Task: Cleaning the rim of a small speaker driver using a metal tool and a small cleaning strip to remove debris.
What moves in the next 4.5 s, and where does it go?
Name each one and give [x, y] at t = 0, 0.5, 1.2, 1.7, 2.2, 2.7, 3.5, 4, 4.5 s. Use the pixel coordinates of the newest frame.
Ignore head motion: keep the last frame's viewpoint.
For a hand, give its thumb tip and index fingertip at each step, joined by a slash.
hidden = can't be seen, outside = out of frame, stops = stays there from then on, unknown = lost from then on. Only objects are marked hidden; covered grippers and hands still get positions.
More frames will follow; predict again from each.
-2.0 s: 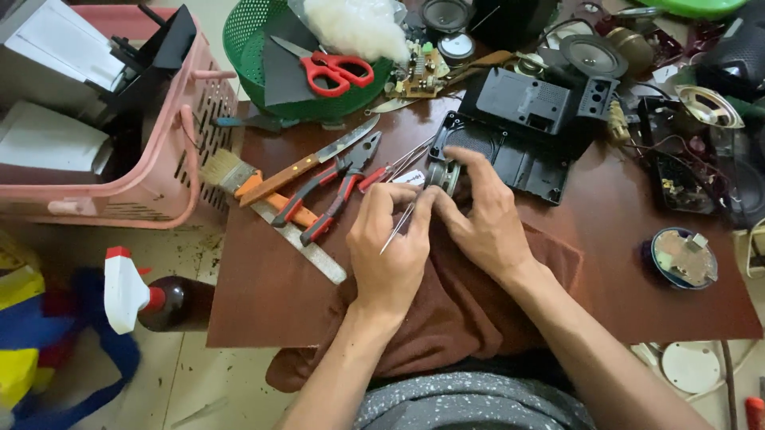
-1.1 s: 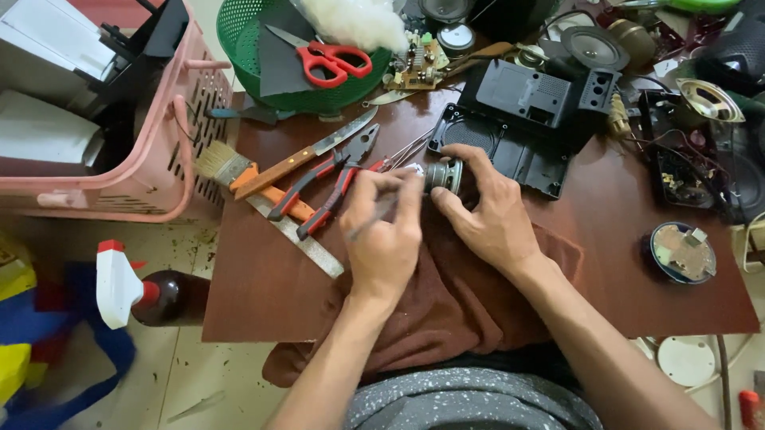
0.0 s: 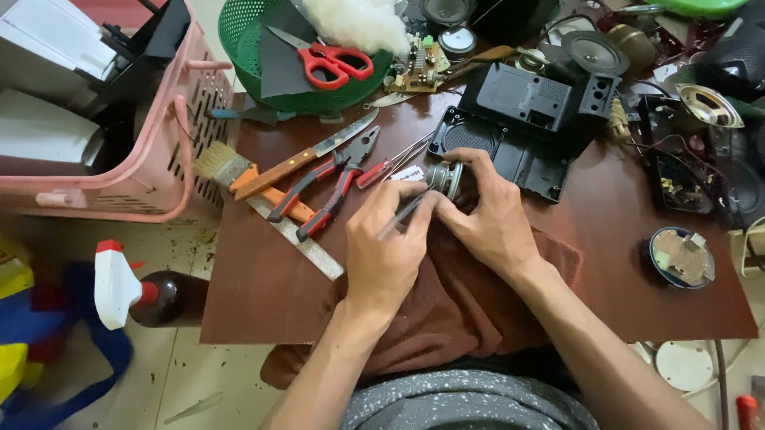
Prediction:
metal tweezers: [405, 210] [425, 217] [434, 215] [429, 223] [426, 208] [426, 221] [426, 216] [424, 217] [421, 224]
left hand: [439, 193]/[429, 190] [446, 186]/[439, 197] [447, 178]/[445, 195] [443, 185]/[436, 208] [445, 174]/[437, 192] [445, 183]/[439, 202] [445, 179]/[439, 198] [443, 182]/[438, 199] [439, 186]/[436, 205]

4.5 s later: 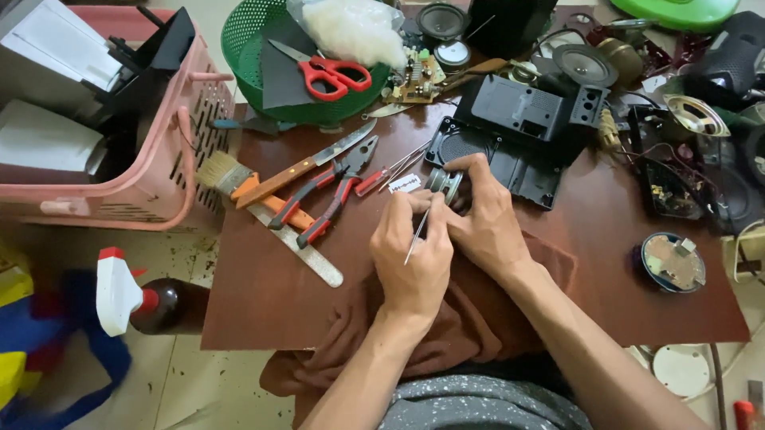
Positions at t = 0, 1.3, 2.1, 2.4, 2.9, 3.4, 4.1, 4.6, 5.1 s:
metal tweezers: [420, 229] [436, 232] [438, 228] [440, 225] [420, 210] [399, 198] [381, 186] stops
left hand: [437, 193]/[434, 211] [443, 192]/[441, 211] [446, 189]/[443, 209] [454, 188]/[448, 207] [447, 181]/[439, 198] [430, 180]/[425, 193] [426, 178]/[414, 190] [419, 176]/[406, 186] [415, 175]/[407, 187]
right hand: [430, 199]/[447, 167] [435, 196]/[445, 166] [443, 193]/[445, 167] [445, 193]/[453, 165] [441, 199]/[464, 157] [450, 197]/[443, 164] [454, 184]/[437, 172] [452, 183]/[436, 178] [449, 183]/[438, 179]

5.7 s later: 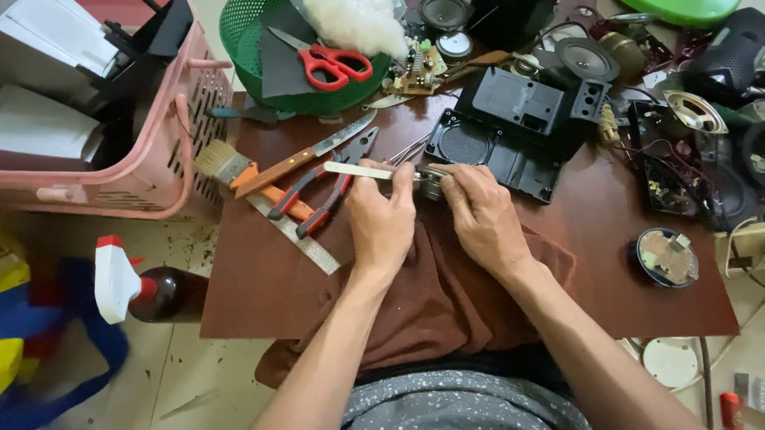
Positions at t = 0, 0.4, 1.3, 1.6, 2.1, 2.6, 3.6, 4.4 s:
right hand: [445, 177]/[432, 173] [445, 178]/[432, 174] [430, 205]/[437, 175] [422, 205]/[437, 180] [423, 204]/[439, 180] [421, 204]/[438, 180] [422, 202]/[435, 178] [433, 194]/[445, 173]

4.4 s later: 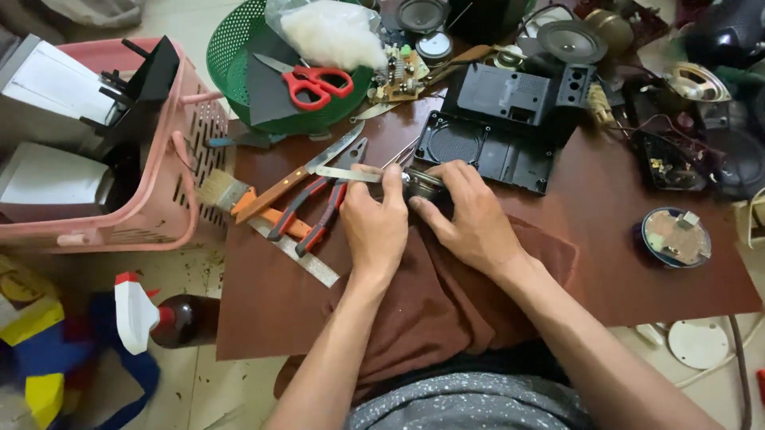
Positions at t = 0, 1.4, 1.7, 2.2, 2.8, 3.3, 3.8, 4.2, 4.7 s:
metal tweezers: [362, 176] [401, 223] [408, 223] [414, 219] [414, 222] [417, 212] [405, 214] [398, 208] [396, 227]
small round speaker driver: [424, 186] [436, 181] [438, 180] [437, 179] [431, 180] [427, 179] [423, 185] stops
left hand: [398, 168]/[388, 177] [421, 189]/[414, 199] [434, 188]/[424, 201] [433, 185]/[427, 199] [431, 181]/[424, 202] [426, 182]/[420, 197] [420, 187]/[412, 201] [414, 183]/[409, 196] [416, 190]/[412, 208]
right hand: [416, 202]/[426, 179] [428, 195]/[435, 163] [431, 193]/[446, 166] [435, 190]/[442, 163] [432, 186]/[435, 163] [427, 186]/[430, 168] [423, 190]/[426, 169] [416, 200]/[424, 173] [417, 197]/[426, 170]

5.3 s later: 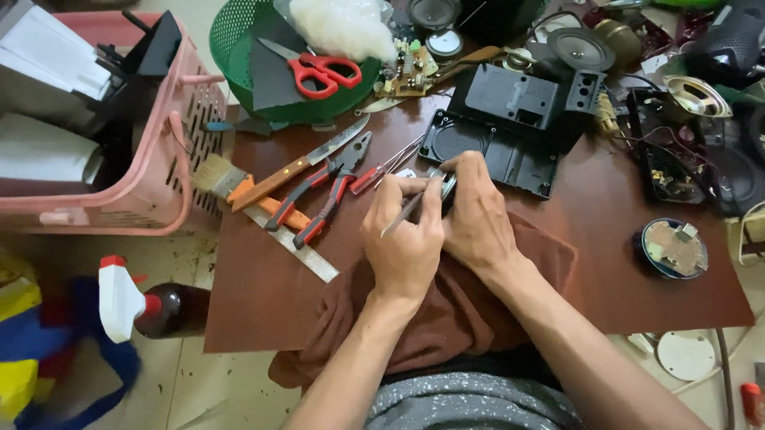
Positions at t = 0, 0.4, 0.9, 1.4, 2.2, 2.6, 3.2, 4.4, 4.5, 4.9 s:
metal tweezers: [409, 207] [366, 204] [361, 187] [367, 187] [369, 189] [371, 185] [350, 185] [384, 199] [385, 199] [393, 193]
small round speaker driver: [442, 186] [441, 190] [444, 193] [450, 182] [448, 187] [444, 191] [440, 195] [452, 193] [451, 193] [459, 189]
left hand: [436, 179]/[427, 194] [397, 174]/[395, 189] [401, 166]/[400, 182] [412, 173]/[406, 186] [406, 171]/[406, 190] [401, 168]/[411, 190] [376, 166]/[383, 180] [428, 197]/[414, 199] [428, 196]/[415, 198] [437, 190]/[431, 197]
right hand: [429, 198]/[442, 167] [426, 207]/[447, 168] [432, 202]/[430, 165] [426, 193]/[427, 189] [427, 194]/[435, 195] [429, 191]/[432, 191] [428, 196]/[428, 184] [436, 213]/[452, 173] [437, 215]/[452, 172] [450, 211]/[458, 161]

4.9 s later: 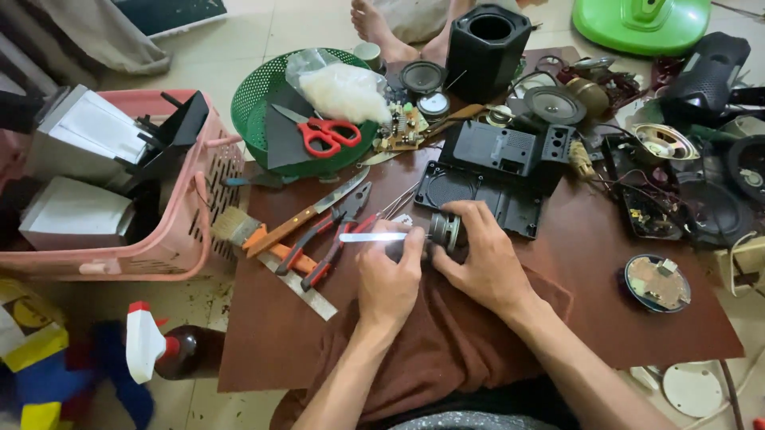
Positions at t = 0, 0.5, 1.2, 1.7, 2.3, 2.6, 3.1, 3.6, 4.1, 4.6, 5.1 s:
metal tweezers: [385, 236] [385, 232] [376, 232] [396, 256] [418, 266] [426, 269] [419, 253] [412, 251] [413, 248] [396, 222] [387, 232]
left hand: [423, 233]/[419, 239] [425, 229]/[421, 237] [412, 227]/[410, 234] [425, 231]/[420, 237] [435, 237]/[431, 243] [439, 238]/[441, 240] [435, 228]/[428, 238] [431, 234]/[424, 245] [430, 228]/[423, 239] [430, 224]/[421, 226] [424, 226]/[412, 228]
right hand: [437, 250]/[442, 207] [438, 246]/[442, 203] [430, 243]/[436, 198] [427, 246]/[438, 213] [434, 241]/[442, 212] [430, 244]/[443, 214] [431, 242]/[440, 215] [423, 250]/[441, 215] [426, 253]/[440, 219] [422, 253]/[440, 207] [429, 260]/[441, 197]

